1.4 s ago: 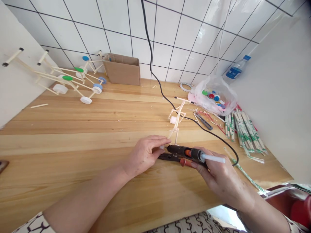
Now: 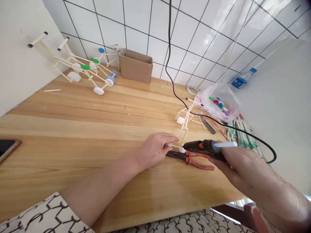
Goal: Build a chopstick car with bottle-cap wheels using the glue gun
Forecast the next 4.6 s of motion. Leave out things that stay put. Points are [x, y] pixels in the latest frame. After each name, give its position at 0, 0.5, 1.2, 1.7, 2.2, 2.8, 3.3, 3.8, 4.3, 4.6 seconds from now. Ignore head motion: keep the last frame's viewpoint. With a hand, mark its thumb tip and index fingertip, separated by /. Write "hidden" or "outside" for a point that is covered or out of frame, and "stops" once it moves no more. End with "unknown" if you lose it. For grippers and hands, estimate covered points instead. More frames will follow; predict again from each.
black and orange hot glue gun: [203, 147] [199, 145] [196, 145] [196, 143] [196, 143] [196, 142] [196, 142] [197, 142] [199, 141] [211, 135]
right hand: [213, 156]/[216, 160] [208, 153]/[216, 160] [207, 152]/[214, 158] [205, 151]/[210, 155] [205, 150]/[211, 155] [202, 149]/[209, 154] [204, 150]/[210, 153] [204, 149]/[210, 152] [207, 150]/[209, 152] [215, 145]/[216, 148]

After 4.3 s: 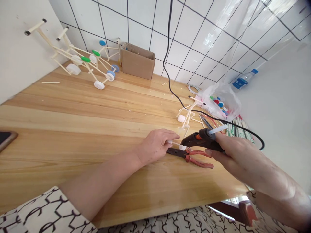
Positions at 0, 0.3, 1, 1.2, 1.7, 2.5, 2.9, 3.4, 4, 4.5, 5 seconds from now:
black and orange hot glue gun: [201, 138] [213, 133] [202, 108] [200, 104] [187, 105] stops
right hand: [209, 147]/[210, 149] [217, 143]/[217, 146] unknown

